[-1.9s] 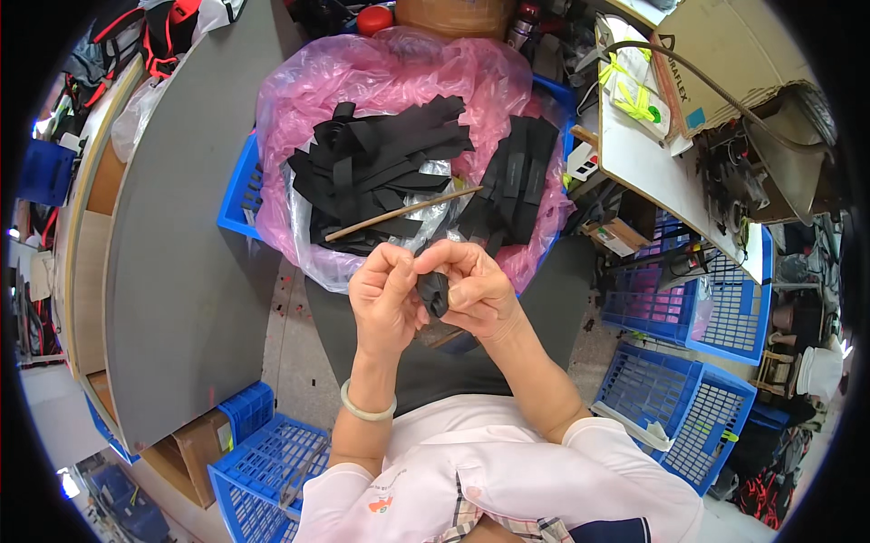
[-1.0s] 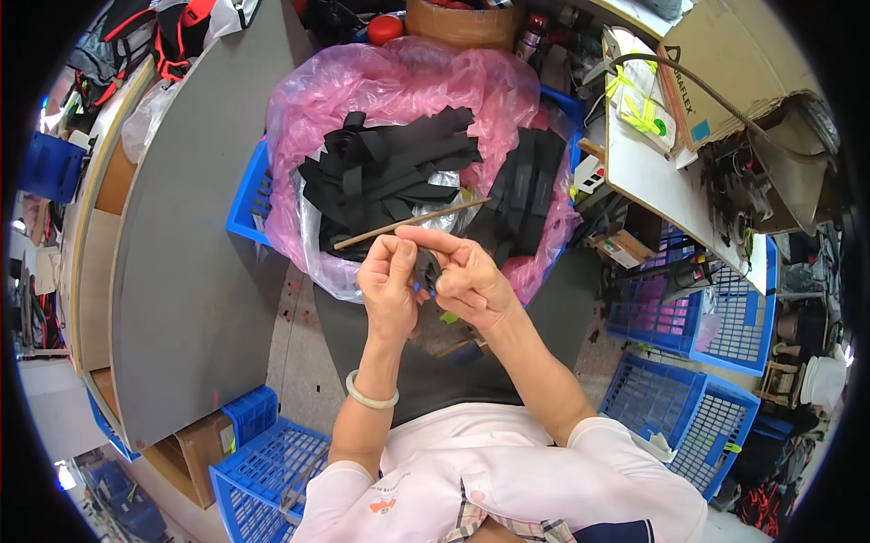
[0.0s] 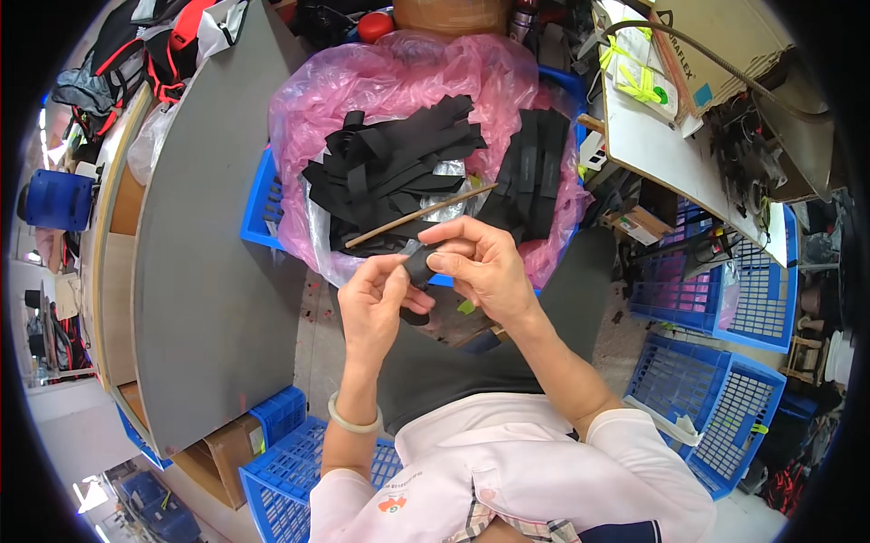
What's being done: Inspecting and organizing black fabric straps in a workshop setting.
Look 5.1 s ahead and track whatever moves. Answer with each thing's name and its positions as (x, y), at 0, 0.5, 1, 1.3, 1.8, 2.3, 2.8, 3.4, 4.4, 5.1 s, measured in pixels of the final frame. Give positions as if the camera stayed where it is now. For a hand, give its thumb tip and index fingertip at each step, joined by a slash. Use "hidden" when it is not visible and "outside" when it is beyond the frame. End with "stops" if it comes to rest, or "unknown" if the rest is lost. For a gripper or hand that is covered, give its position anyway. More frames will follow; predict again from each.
short black fabric sleeve: (419, 266) (404, 263) (423, 265) (422, 268) (420, 272) (420, 276) (424, 280) (433, 285) (431, 286) (417, 303)
left hand: (401, 270)/(408, 261) (386, 270)/(398, 250) (406, 279)/(414, 254) (405, 277)/(414, 255) (398, 276)/(411, 258) (395, 277)/(409, 261) (397, 283)/(410, 266) (403, 291)/(419, 274) (382, 257)/(403, 284) (384, 247)/(402, 288)
right hand: (437, 262)/(430, 240) (451, 234)/(451, 227) (443, 250)/(443, 232) (449, 250)/(452, 242) (452, 258)/(447, 251) (458, 268)/(450, 262) (456, 272)/(457, 260) (453, 279)/(449, 272) (450, 281)/(441, 298) (422, 276)/(410, 287)

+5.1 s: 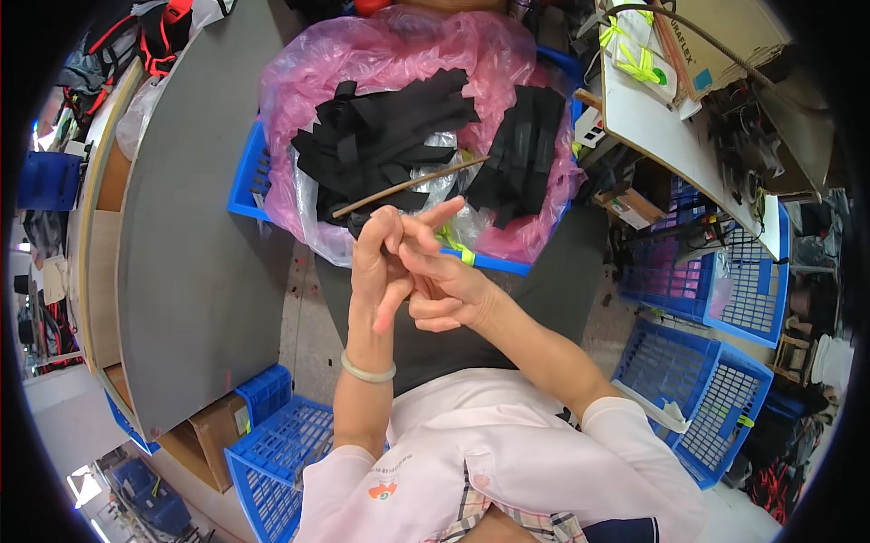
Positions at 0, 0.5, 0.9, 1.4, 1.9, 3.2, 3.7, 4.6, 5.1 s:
wooden stick: (411, 185) (411, 185) (411, 185) (411, 185) (411, 185) (361, 265) (365, 245) (398, 205) (394, 197)
short black fabric sleeve: (405, 266) (398, 248) (398, 248) (385, 245) (329, 240) (262, 204) (239, 201) (313, 215) (381, 227)
left hand: (373, 207)/(390, 251) (360, 210)/(387, 236) (391, 203)/(397, 233) (389, 211)/(393, 237) (320, 215)/(332, 233) (268, 190)/(293, 212) (256, 190)/(296, 201) (325, 208)/(353, 210) (394, 237)/(411, 251)
right hand: (412, 238)/(399, 250) (419, 240)/(415, 251) (423, 280)/(408, 253) (417, 276)/(396, 255) (439, 196)/(430, 189) (409, 290)/(415, 298) (427, 273)/(433, 280) (452, 209)/(463, 204) (377, 198)/(379, 203)

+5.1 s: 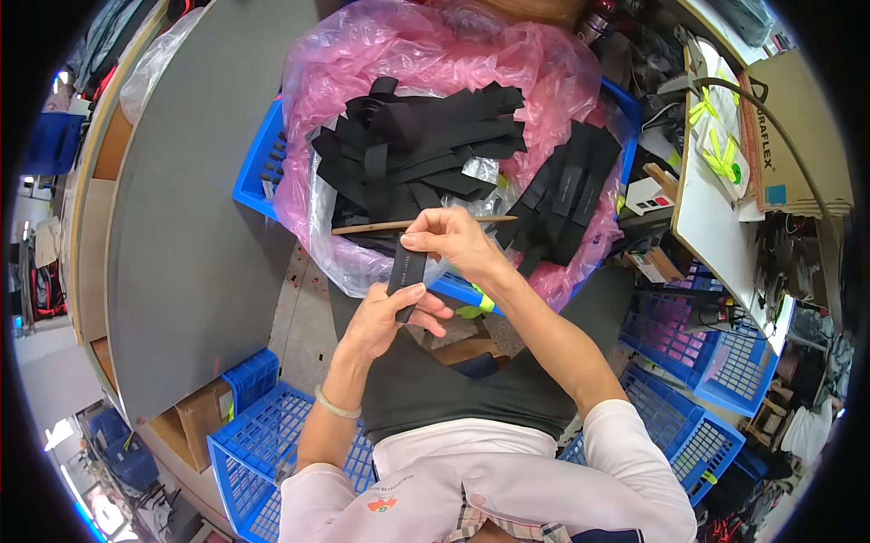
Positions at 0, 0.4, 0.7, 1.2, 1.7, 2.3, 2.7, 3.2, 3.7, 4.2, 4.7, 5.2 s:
short black fabric sleeve: (406, 274) (371, 261) (338, 256) (355, 212) (367, 212) (393, 272) (406, 291) (404, 300) (403, 289) (403, 287) (387, 274) (392, 264)
long black webbing strap: hidden hidden hidden (391, 136) (410, 75) (456, 274) (454, 292) (452, 288) (446, 305) (447, 308) (435, 326) (431, 311)
left hand: (420, 289)/(435, 303) (353, 237)/(371, 228) (340, 233)/(365, 228) (352, 192)/(372, 186) (355, 191)/(374, 187) (436, 269)/(427, 240) (450, 297)/(442, 264) (446, 304)/(453, 301) (397, 254)/(423, 248) (401, 257)/(421, 250) (415, 265)/(415, 253) (421, 243)/(433, 244)
right hand: (407, 241)/(407, 243) (395, 263)/(408, 268) (416, 168)/(420, 165) (410, 128)/(424, 120) (430, 105)/(422, 94) (495, 297)/(481, 276) (480, 293)/(484, 289) (470, 311)/(471, 305) (458, 323)/(469, 325) (455, 321)/(462, 320) (435, 344)/(425, 310) (440, 318)/(426, 296)

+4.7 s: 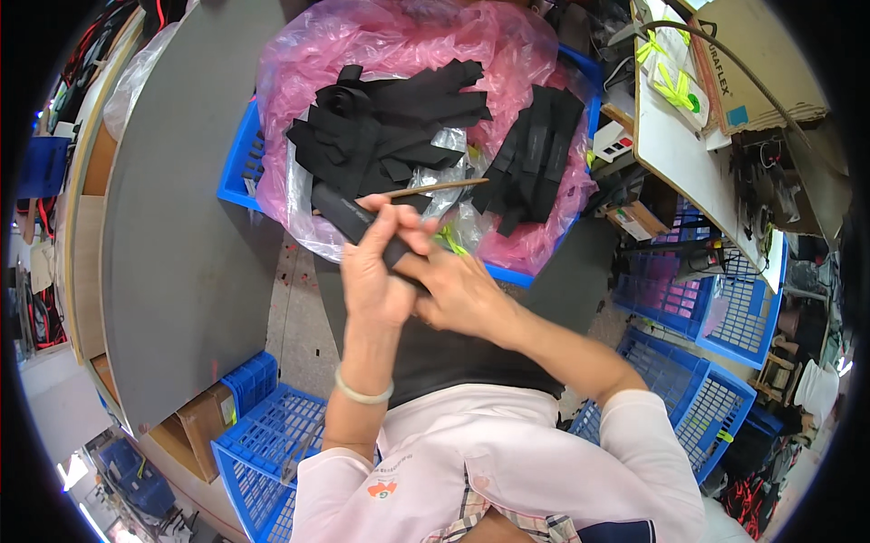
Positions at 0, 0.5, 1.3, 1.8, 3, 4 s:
short black fabric sleeve: (359, 225) (365, 222) (411, 244) (449, 271) (467, 229) (542, 135)
long black webbing strap: (412, 276) (409, 266) (447, 324) (443, 216) (471, 206) (537, 149)
left hand: (383, 211)/(383, 201) (390, 197)/(402, 196) (459, 258)/(462, 252) (466, 253)/(488, 250) (473, 255)/(483, 275) (353, 243)/(353, 241)
right hand: (415, 296)/(401, 263) (419, 274)/(403, 253) (461, 258)/(458, 236) (450, 185)/(467, 194) (474, 187)/(489, 208) (402, 214)/(403, 211)

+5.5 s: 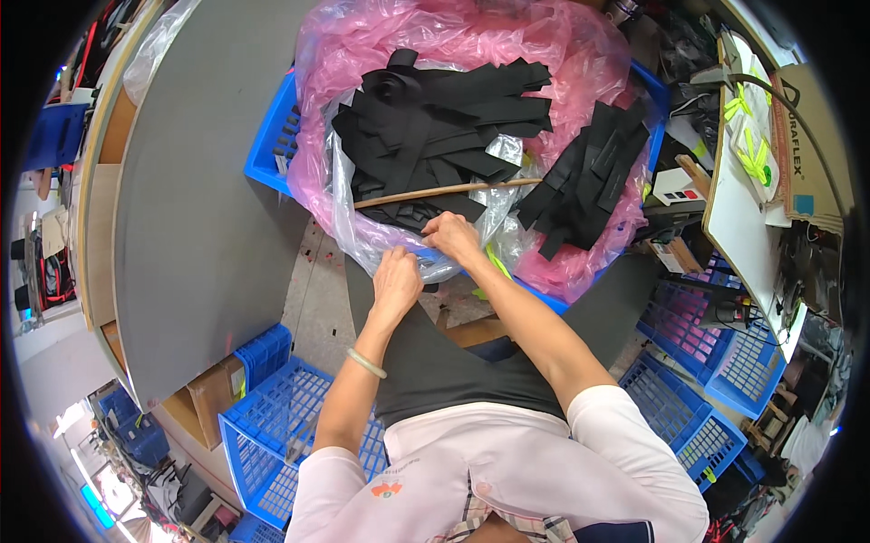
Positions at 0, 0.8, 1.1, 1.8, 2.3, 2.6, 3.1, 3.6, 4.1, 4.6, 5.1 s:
short black fabric sleeve: hidden (429, 248) (448, 263) (492, 277) (490, 268) (508, 256) (496, 219) (489, 264) (476, 280) (478, 294) (497, 289)
left hand: (413, 264)/(412, 262) (419, 251)/(433, 247) (441, 267)/(451, 262) (489, 283)/(487, 267) (481, 260)/(486, 250) (499, 251)/(500, 251) (497, 247)/(502, 246) (487, 269)/(486, 279) (464, 269)/(463, 287) (468, 277)/(463, 284) (482, 296)/(485, 275)
right hand: (428, 241)/(431, 232) (481, 249)/(468, 227) (493, 265)/(482, 245) (509, 276)/(508, 262) (504, 269)/(502, 267) (505, 235)/(514, 249) (518, 249)/(524, 231) (507, 286)/(508, 254) (498, 289)/(497, 254) (493, 321)/(479, 270) (525, 290)/(508, 261)

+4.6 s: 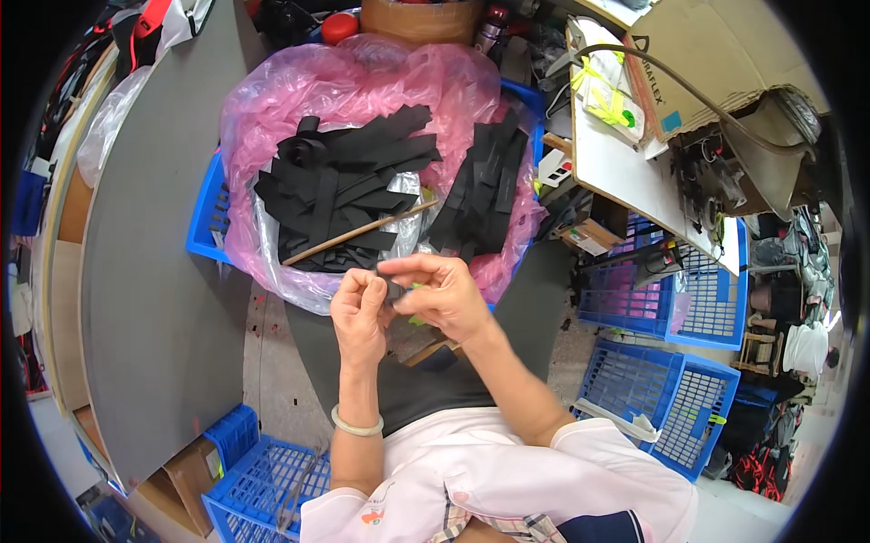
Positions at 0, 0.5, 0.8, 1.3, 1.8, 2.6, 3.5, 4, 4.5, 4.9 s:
short black fabric sleeve: (393, 291) (405, 280) (401, 273) (400, 266) (387, 273) (384, 271) (388, 276) (378, 271) (385, 277) (368, 292)
left hand: (381, 277)/(379, 287) (394, 289)/(393, 272) (386, 289)/(390, 284) (386, 281)/(393, 274) (384, 281)/(378, 290) (369, 287)/(377, 265) (372, 294)/(383, 274) (354, 284)/(366, 264) (355, 287)/(372, 267) (332, 259)/(354, 248)
right hand: (411, 310)/(388, 270) (428, 274)/(410, 256) (420, 272)/(417, 251) (406, 267)/(409, 253) (399, 267)/(405, 265) (410, 266)/(410, 248) (416, 267)/(417, 258) (413, 267)/(415, 260) (407, 283)/(401, 270) (380, 307)/(387, 325)

